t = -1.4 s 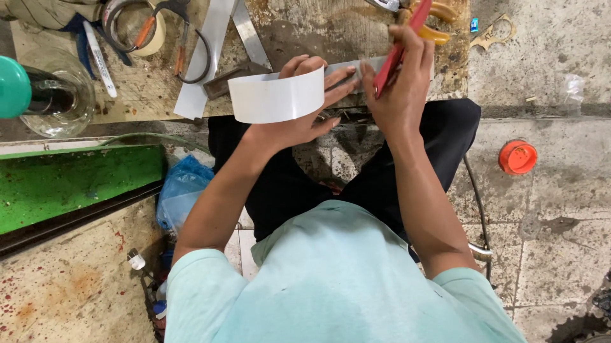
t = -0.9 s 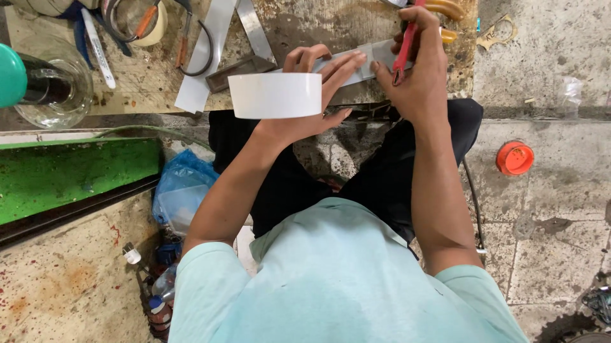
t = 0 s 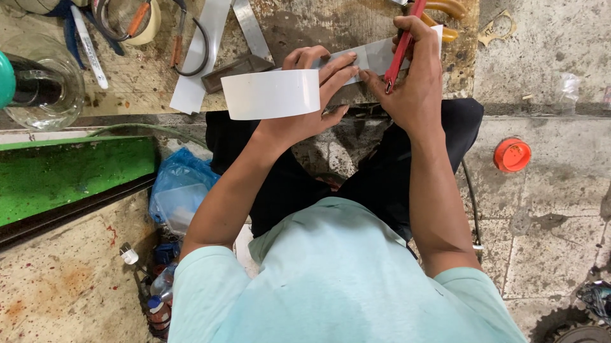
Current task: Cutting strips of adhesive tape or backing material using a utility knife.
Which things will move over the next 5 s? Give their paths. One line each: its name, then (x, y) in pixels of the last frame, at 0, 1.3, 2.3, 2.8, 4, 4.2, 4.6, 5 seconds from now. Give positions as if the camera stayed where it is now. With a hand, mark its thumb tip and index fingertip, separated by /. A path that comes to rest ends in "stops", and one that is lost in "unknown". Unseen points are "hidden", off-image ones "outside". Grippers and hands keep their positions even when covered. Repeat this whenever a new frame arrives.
long curled white tape strip: (272, 93) (305, 38) (301, 31) (300, 37) (275, 65) (262, 68) (254, 67) (254, 63)
red utility knife: (402, 48) (401, 86) (386, 111) (397, 116) (360, 41) (371, 45) stops
left hand: (342, 102)/(353, 66) (356, 71)/(353, 59) (355, 65)/(352, 56) (354, 67)/(348, 61) (329, 103)/(337, 84) (336, 105)/(342, 66) (332, 107)/(333, 52) (331, 102)/(332, 61)
right hand: (364, 71)/(400, 22) (399, 86)/(400, 54) (378, 116)/(384, 82) (389, 128)/(393, 97) (342, 48)/(347, 16) (354, 46)/(359, 18) (347, 71)/(359, 29) (344, 71)/(359, 28)

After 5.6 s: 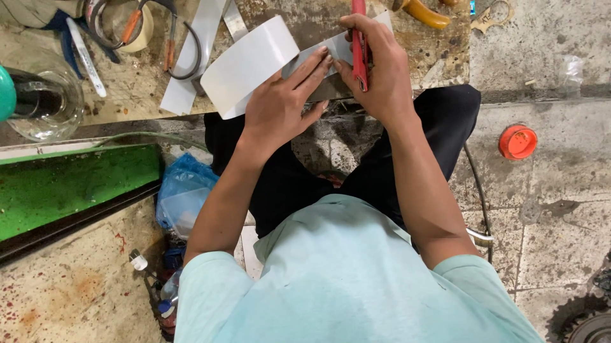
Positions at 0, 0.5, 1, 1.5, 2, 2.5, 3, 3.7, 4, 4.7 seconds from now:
long curled white tape strip: (250, 64) (251, 58) (249, 37) (247, 38) (248, 33) (249, 32) (249, 44) (261, 50) (257, 50) (234, 53)
red utility knife: (359, 44) (359, 44) (365, 78) (356, 84) (354, 82) (366, 115) (364, 33) (398, 30) (388, 24) (393, 23)
left hand: (320, 97)/(328, 57) (314, 79)/(323, 56) (328, 65)/(321, 59) (326, 63)/(323, 53) (323, 65)/(325, 51) (326, 61)/(322, 56) (310, 64)/(322, 24) (336, 85)/(339, 46) (329, 91)/(336, 46) (330, 78)/(337, 45)
right hand: (335, 60)/(344, 20) (337, 62)/(343, 20) (360, 79)/(366, 50) (350, 91)/(353, 60) (350, 86)/(352, 52) (361, 124)/(363, 92) (334, 52)/(354, 22) (370, 51)/(378, 29) (351, 49)/(371, 22) (349, 51)/(376, 16)

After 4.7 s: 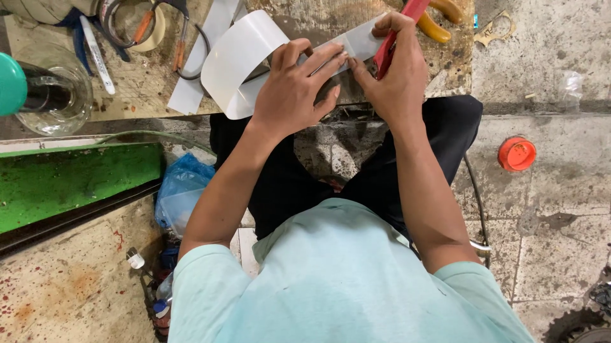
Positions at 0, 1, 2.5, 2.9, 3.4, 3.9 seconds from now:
long curled white tape strip: (243, 57) (242, 55) (296, 55) (299, 53) (285, 81) (278, 73)
red utility knife: (397, 34) (405, 37) (374, 78) (387, 100) (366, 46) (382, 41)
left hand: (334, 84)/(342, 53) (334, 76)/(341, 53) (338, 59)/(334, 54) (340, 71)/(327, 55) (332, 77)/(336, 52) (336, 93)/(344, 75)
right hand: (354, 59)/(382, 27) (367, 55)/(385, 25) (376, 89)/(375, 55) (379, 116)/(391, 85) (347, 62)/(349, 35) (356, 45)/(380, 13)

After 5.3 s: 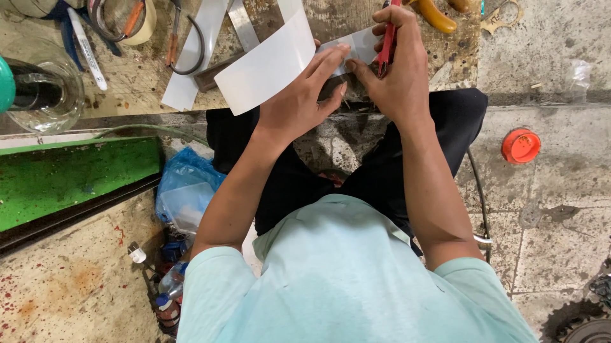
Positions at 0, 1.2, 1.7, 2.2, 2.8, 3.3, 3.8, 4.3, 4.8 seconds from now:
long curled white tape strip: (269, 67) (312, 66) (276, 34) (291, 40) (295, 55) (282, 51) (295, 85) (289, 81) (288, 82)
red utility knife: (389, 36) (414, 65) (372, 83) (370, 87) (388, 115) (383, 37) (394, 32) (401, 37) (399, 39)
left hand: (339, 79)/(345, 45) (344, 59)/(331, 32) (345, 60)/(346, 22) (347, 58)/(341, 26) (348, 60)/(345, 27) (330, 63)/(335, 35) (350, 101)/(359, 40) (353, 96)/(365, 34) (351, 91)/(360, 49)
right hand: (351, 61)/(378, 18) (418, 75)/(463, 36) (366, 89)/(373, 56) (368, 98)/(376, 59) (379, 123)/(394, 89) (347, 64)/(377, 14) (367, 38)/outside (372, 54)/(396, 2) (369, 52)/(395, 4)

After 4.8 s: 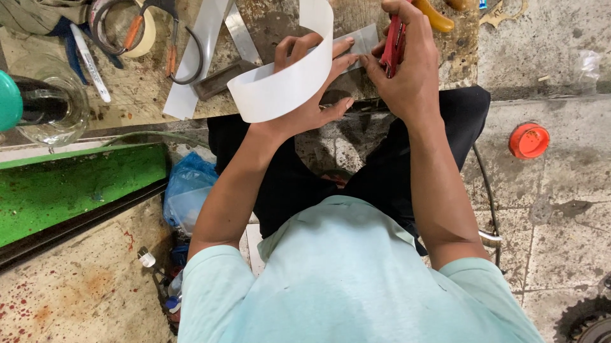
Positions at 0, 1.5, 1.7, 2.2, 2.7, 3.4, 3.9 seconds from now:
long curled white tape strip: (284, 88) (312, 62) (303, 71) (309, 62) (316, 45) (291, 23) (299, 16)
red utility knife: (393, 40) (400, 80) (394, 80) (384, 76) (381, 85) (386, 28) outside
left hand: (347, 93)/(354, 52) (353, 50)/(336, 28) (355, 51)/(342, 34) (354, 50)/(337, 29) (354, 54)/(338, 37) (353, 59)/(342, 17) (360, 38)/(349, 14)
right hand: (364, 54)/(387, 6) (406, 87)/(408, 48) (389, 82)/(398, 50) (375, 78)/(383, 48) (373, 87)/(379, 54) (376, 49)/(375, 15) (393, 13)/outside

